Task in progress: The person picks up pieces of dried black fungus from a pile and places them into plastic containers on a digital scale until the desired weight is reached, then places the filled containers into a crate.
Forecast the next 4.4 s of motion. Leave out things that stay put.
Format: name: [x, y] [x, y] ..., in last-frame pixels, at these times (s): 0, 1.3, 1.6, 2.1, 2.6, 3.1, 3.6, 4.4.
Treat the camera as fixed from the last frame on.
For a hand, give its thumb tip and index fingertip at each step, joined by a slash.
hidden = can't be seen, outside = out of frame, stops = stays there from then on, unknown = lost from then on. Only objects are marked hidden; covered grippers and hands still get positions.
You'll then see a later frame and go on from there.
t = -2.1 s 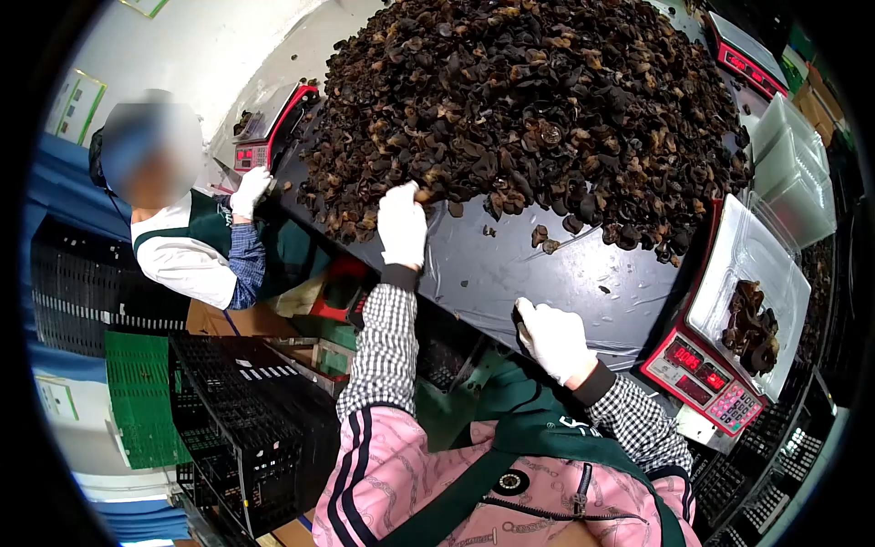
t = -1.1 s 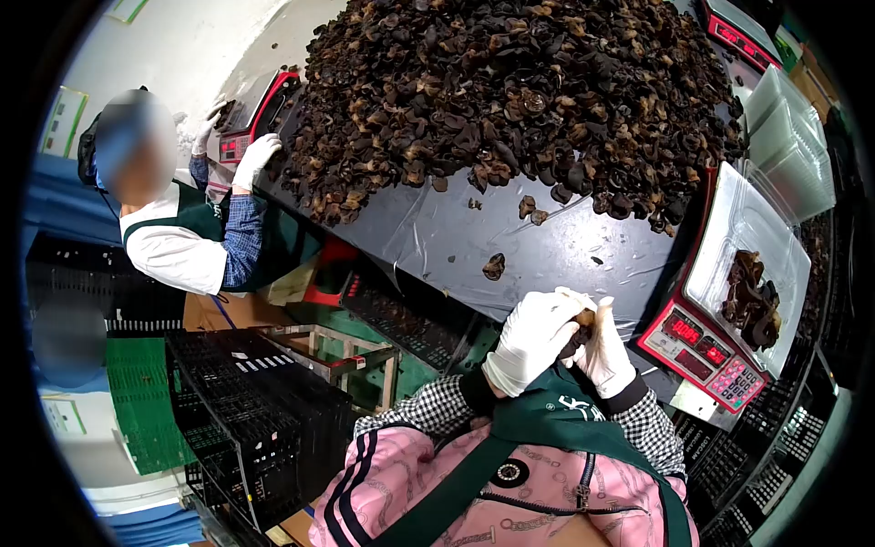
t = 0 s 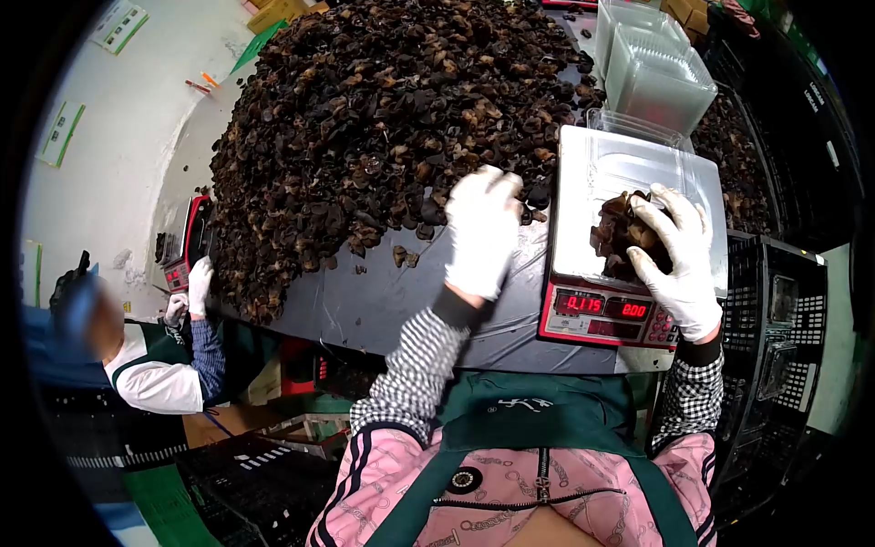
handful of black fungus: hidden hidden [503, 358] [509, 377] [508, 367] [498, 348] [505, 357] [494, 350]
left hand: [514, 202]/[516, 176] [474, 255]/[481, 238] [495, 294]/[495, 268] [489, 361]/[495, 335] [455, 300]/[452, 273] [466, 324]/[466, 289] [427, 287]/[423, 277] [477, 342]/[479, 323]
right hand: [636, 256]/[639, 205] [519, 323]/[491, 329] [501, 338]/[483, 341] [510, 340]/[487, 352] [498, 337]/[486, 341] [494, 340]/[482, 307] [499, 340]/[488, 328] [489, 338]/[478, 317]

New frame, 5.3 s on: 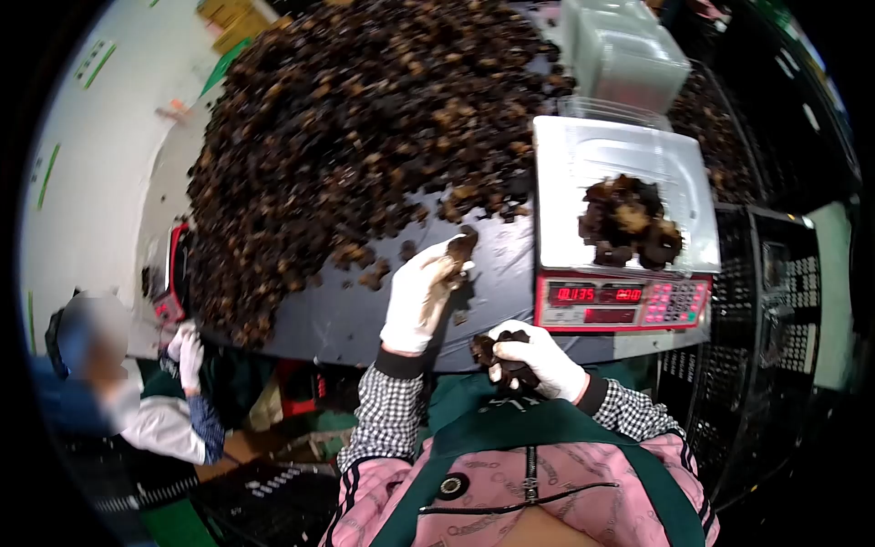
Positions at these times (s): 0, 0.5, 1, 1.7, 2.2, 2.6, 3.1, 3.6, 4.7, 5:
handful of black fungus: [506, 358] [719, 255] [681, 229] [668, 237] hidden hidden hidden hidden hidden hidden
piece of black fungus: [461, 252] [577, 223] [603, 221] hidden hidden hidden hidden hidden hidden hidden
left hand: [447, 258]/[457, 242] [590, 235]/[581, 198] [611, 237]/[621, 175] [622, 216]/[633, 188] [612, 214]/[621, 185] [641, 246]/[661, 238] [642, 259]/[653, 238] [605, 241]/[622, 232] [572, 213]/[588, 185] [633, 242]/[650, 220]
right hand: [497, 349]/[489, 342] [702, 247]/[709, 228] [661, 228]/[668, 198] [673, 215]/[677, 213] [683, 176]/[674, 159] [690, 209]/[678, 189] [713, 249]/[675, 217] [663, 227]/[665, 196] [677, 189]/[671, 183] [713, 196]/[703, 197]

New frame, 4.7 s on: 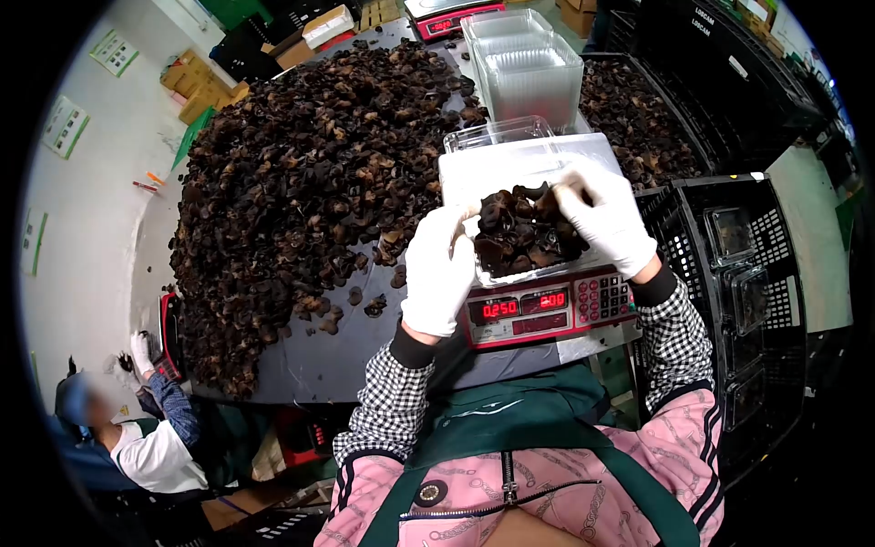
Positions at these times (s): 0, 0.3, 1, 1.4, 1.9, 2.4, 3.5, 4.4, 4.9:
piece of black fungus: hidden hidden [504, 207] [512, 202] [613, 210] hidden [637, 248] hidden hidden
left hand: [462, 238]/[471, 211] [529, 251]/[538, 227] [383, 387]/[387, 375] [473, 386]/[480, 368] [558, 372]/[568, 356] [454, 410]/[456, 400] [510, 246]/[512, 230] [363, 414]/[362, 404] [388, 373]/[383, 360]
right hand: [557, 191]/[554, 187] [598, 186]/[590, 190] [507, 221]/[499, 192] [513, 195]/[516, 185] [623, 200]/[615, 200] [580, 187]/[573, 175] [646, 202]/[614, 209] [554, 169]/[550, 150] [600, 187]/[592, 174]

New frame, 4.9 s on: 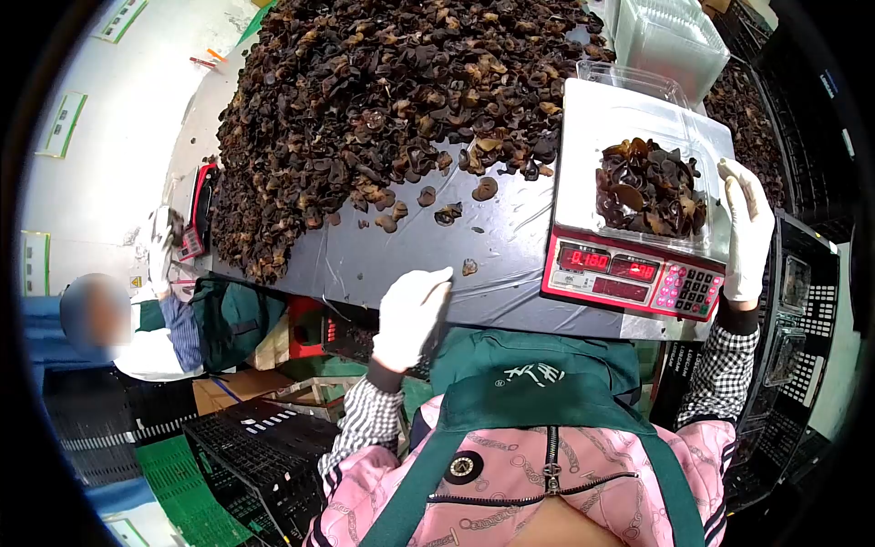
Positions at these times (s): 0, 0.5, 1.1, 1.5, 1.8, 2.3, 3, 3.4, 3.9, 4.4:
clear plastic clamshell container: [651, 185] [651, 185] [651, 185] [651, 185] [644, 188] [650, 195] [698, 219] [784, 402] [763, 361] hidden
left hand: [446, 292]/[446, 276] [393, 312]/[386, 308] [489, 191]/[492, 186] [555, 110]/[550, 93] [586, 64]/[561, 39] [591, 213]/[600, 176] [641, 246]/[635, 183] [715, 322]/[717, 276] [614, 262]/[620, 245] [485, 261]/[490, 249]
right hand: [729, 180]/[723, 164] [761, 224]/[756, 208] [767, 249]/[761, 233] [743, 217]/[740, 200] [715, 233]/[707, 232] [719, 245]/[697, 246] [746, 288]/[725, 267] [808, 440]/[808, 429] [784, 394]/[776, 413] [752, 95]/[749, 76]

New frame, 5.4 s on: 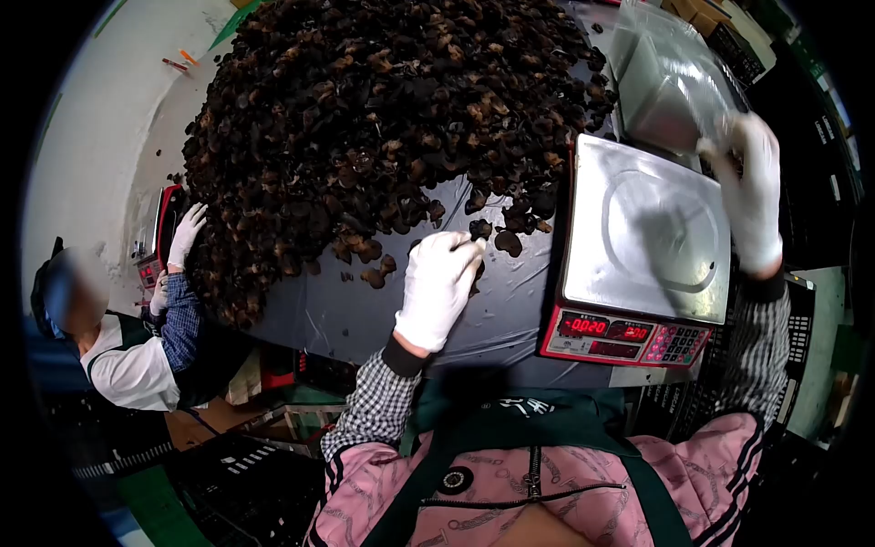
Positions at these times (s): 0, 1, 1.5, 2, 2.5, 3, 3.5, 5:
clear plastic clamshell container: [690, 96] [667, 254] stops
handful of black fungus: hidden hidden hidden [516, 385] [514, 385] [505, 382] [512, 392] [495, 387]
left hand: [477, 259]/[479, 246] [475, 204]/[477, 182] [512, 294]/[529, 278] [488, 235]/[496, 218] [496, 242]/[502, 230] [511, 320]/[527, 312] [475, 275]/[480, 250] [442, 328]/[444, 315]
right hand: [704, 146]/[721, 121] [526, 369]/[520, 359] [538, 328]/[490, 338] [505, 360]/[498, 378] [523, 339]/[487, 373] [530, 335]/[483, 354] [511, 366]/[493, 370] [490, 363]/[471, 358]

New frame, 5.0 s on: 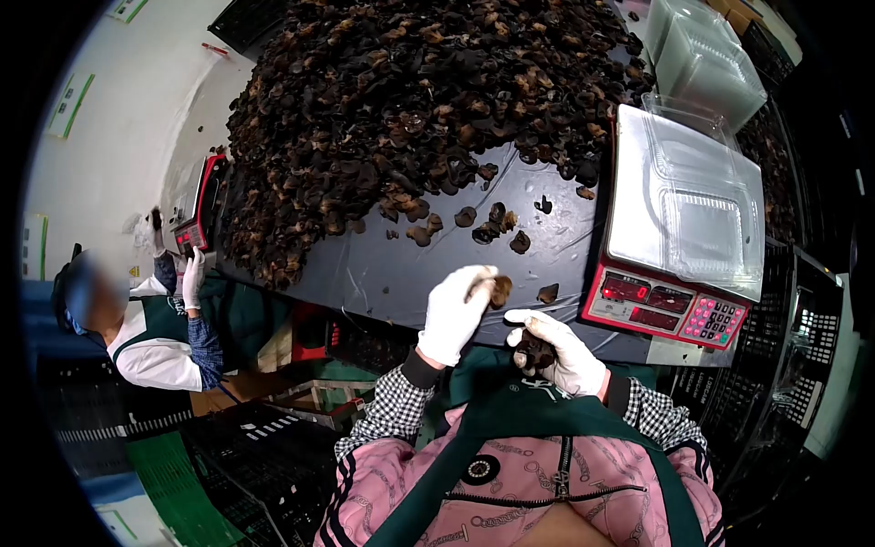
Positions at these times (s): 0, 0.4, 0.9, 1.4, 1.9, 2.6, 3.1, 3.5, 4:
handful of black fungus: [535, 350] [542, 350] [567, 333] [720, 215] stops
brown piece of fungus: [499, 290] [483, 232] hidden hidden hidden hidden hidden hidden hidden
handful of black fungus: hidden hidden hidden hidden hidden hidden [514, 283] [522, 307] [527, 318]
left hand: [486, 285]/[489, 271] [459, 220]/[466, 201] [505, 230]/[501, 205] [554, 290]/[555, 251] [378, 319]/[368, 306] [420, 211]/[413, 197] [502, 277]/[509, 242] [468, 213]/[476, 194] [368, 302]/[369, 285]
right hand: [532, 321]/[513, 316] [540, 318]/[519, 319] [563, 309]/[548, 314] [713, 217]/[729, 170] [620, 292]/[617, 263] [510, 296]/[496, 297] [526, 245]/[500, 250] [517, 273]/[508, 291] [521, 282]/[510, 303]

